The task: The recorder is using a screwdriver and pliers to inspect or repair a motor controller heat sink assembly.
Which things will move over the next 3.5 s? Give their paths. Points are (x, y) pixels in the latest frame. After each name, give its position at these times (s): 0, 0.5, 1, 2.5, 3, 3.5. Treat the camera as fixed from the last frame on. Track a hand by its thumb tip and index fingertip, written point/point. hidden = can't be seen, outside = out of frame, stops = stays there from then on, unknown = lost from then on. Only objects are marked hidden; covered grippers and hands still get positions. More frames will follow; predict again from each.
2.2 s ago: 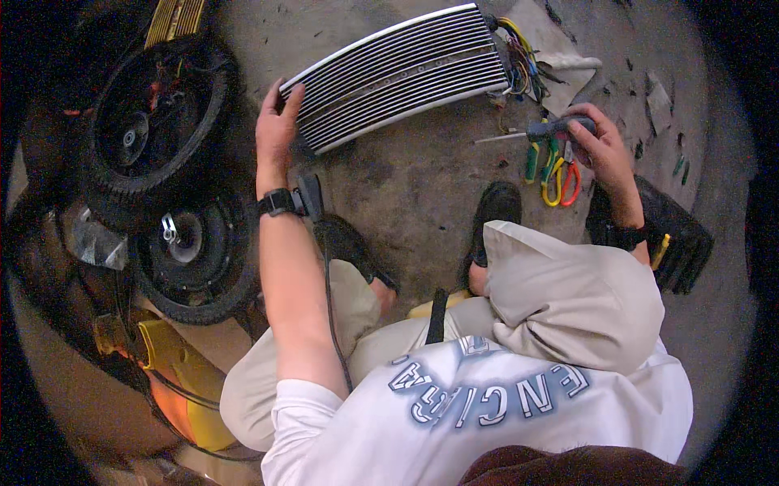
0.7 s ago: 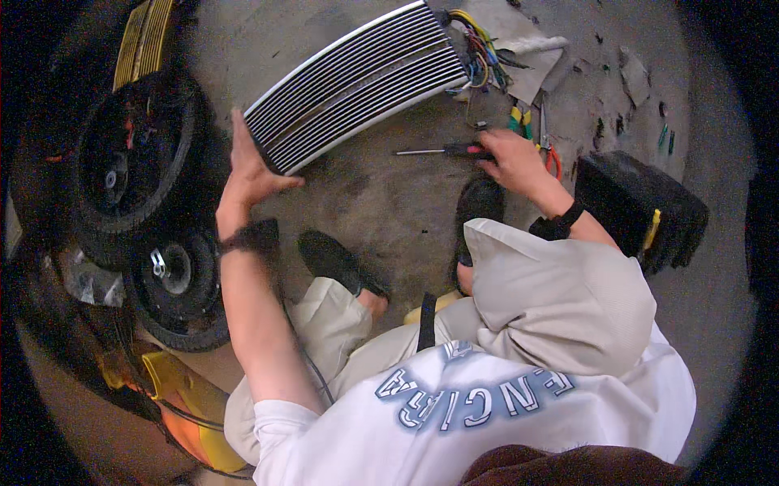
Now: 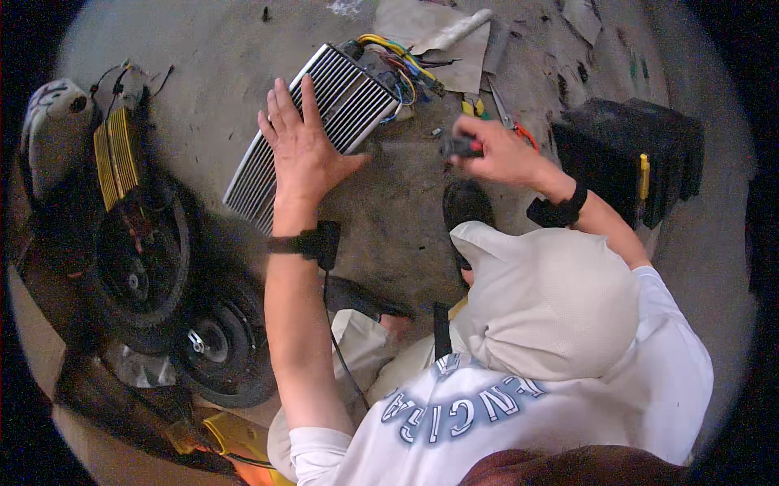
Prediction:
silver finned motor controller with colored wires: (319, 131) (324, 117) (319, 113) (216, 163) (188, 228) (204, 202)
screwdriver with black and red handle: (448, 146) (419, 42) (426, 26) (300, 53) (192, 156) hidden
left hand: (357, 154)/(303, 73) (345, 148)/(308, 72) (335, 156)/(293, 87) (270, 227)/(174, 179) (249, 246)/(232, 226) (267, 227)/(163, 222)
right hand: (458, 161)/(459, 141) (427, 64)/(431, 48) (431, 66)/(430, 61) (328, 117)/(302, 117) (255, 208)/(223, 205) (181, 422)/(187, 322)

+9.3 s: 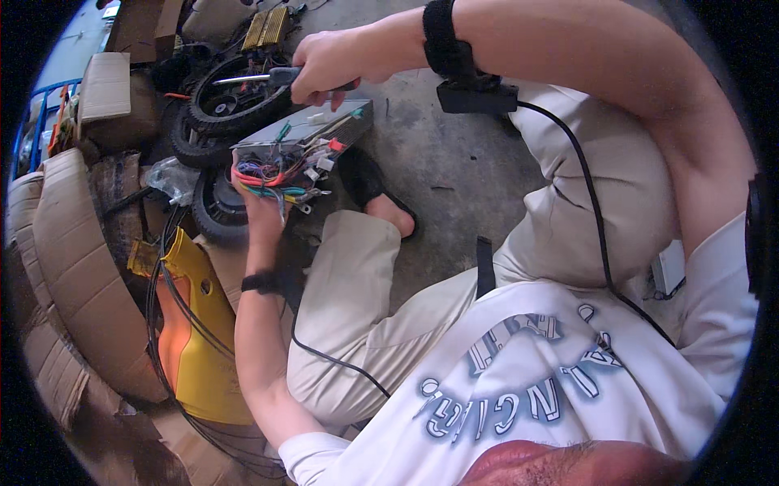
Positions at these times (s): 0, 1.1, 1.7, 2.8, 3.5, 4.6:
silver finned motor controller with colored wires: (298, 146) (315, 155) (327, 163) (307, 148) (321, 132) (330, 116)
screwdriver with black and red handle: (278, 77) (318, 113) (302, 101) (321, 82) (308, 73) (290, 64)
left hand: (288, 191)/(240, 159) (332, 206)/(268, 164) (332, 210)/(275, 177) (326, 165)/(247, 142) (347, 151)/(247, 131) (339, 145)/(283, 120)
right hand: (300, 110)/(307, 105) (356, 144)/(345, 133) (352, 125)/(345, 116) (354, 108)/(341, 97) (328, 99)/(329, 84) (318, 71)/(305, 54)

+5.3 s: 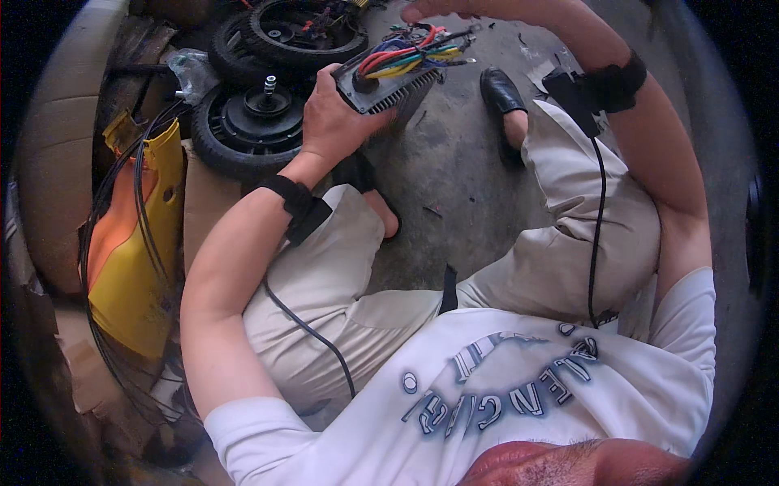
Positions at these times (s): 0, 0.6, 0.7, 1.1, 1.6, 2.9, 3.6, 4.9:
silver finned motor controller with colored wires: (389, 83) (371, 91) (359, 95) stops
screwdriver with black and red handle: (387, 25) (380, 27) (366, 38) (341, 54) (341, 60) (343, 63) (345, 62) (358, 95)
left hand: (390, 110)/(338, 67) (373, 104)/(313, 84) (365, 101)/(306, 86) stops
right hand: (410, 5)/outside (414, 27)/(412, 10) (394, 30)/(395, 12) (348, 36)/(353, 15) (346, 42)/(352, 16) (348, 46)/(355, 19) (350, 43)/(356, 22) (398, 99)/(381, 93)

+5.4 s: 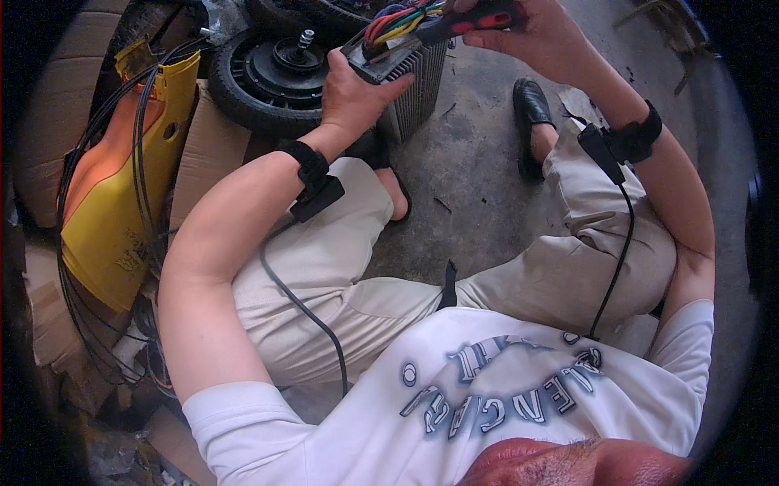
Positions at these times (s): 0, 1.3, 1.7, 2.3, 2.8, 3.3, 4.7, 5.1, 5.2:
screwdriver with black and red handle: (441, 29) (450, 30) (447, 29) (447, 30) (444, 30) (425, 42) (434, 43) (441, 40) (439, 40)
right hand: (470, 39)/(455, 12) (485, 31)/(478, 10) (485, 30)/(477, 7) (484, 31)/(474, 7) (483, 33)/(472, 9) (459, 44)/(470, 17) (478, 49)/(448, 24) (479, 45)/(453, 20) (482, 46)/(455, 20)

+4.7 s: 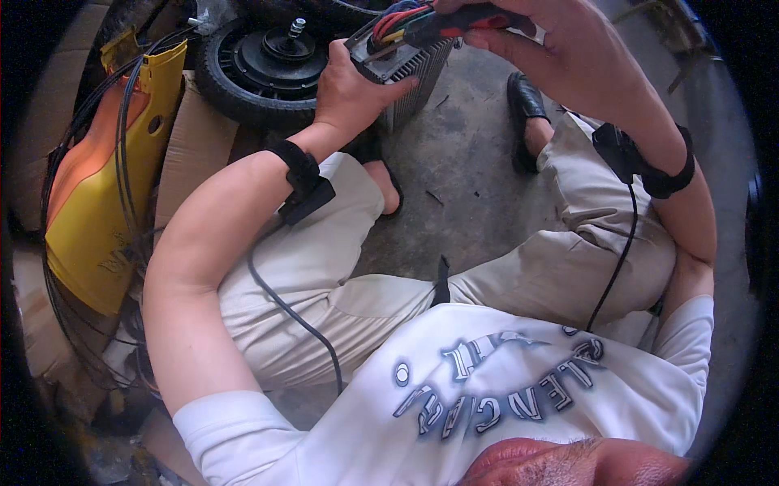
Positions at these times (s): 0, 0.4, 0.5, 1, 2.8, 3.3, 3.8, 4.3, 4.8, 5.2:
silver finned motor controller with colored wires: (402, 66) (404, 64) (401, 62) (404, 62) (417, 62) (415, 79) (408, 70) (409, 75) (412, 75) (414, 78)
screwdriver with black and red handle: (433, 27) (440, 24) (439, 23) (441, 26) (443, 79) (447, 50) (481, 43) (474, 46) (464, 38) (466, 43)
left hand: (412, 82)/(353, 44) (412, 82)/(354, 44) (411, 80)/(352, 43) (411, 81)/(353, 44) (416, 86)/(374, 48) (412, 85)/(366, 47) (397, 73)/(394, 56) (396, 77)/(392, 58) (400, 77)/(397, 60) (403, 80)/(399, 63)
right hand: (480, 33)/(449, 8) (481, 30)/(454, 4) (484, 30)/(456, 3) (483, 33)/(456, 4) (498, 117)/(483, 101) (498, 71)/(476, 43) (517, 43)/(502, 14) (507, 27)/outside (499, 10)/outside (500, 12)/outside

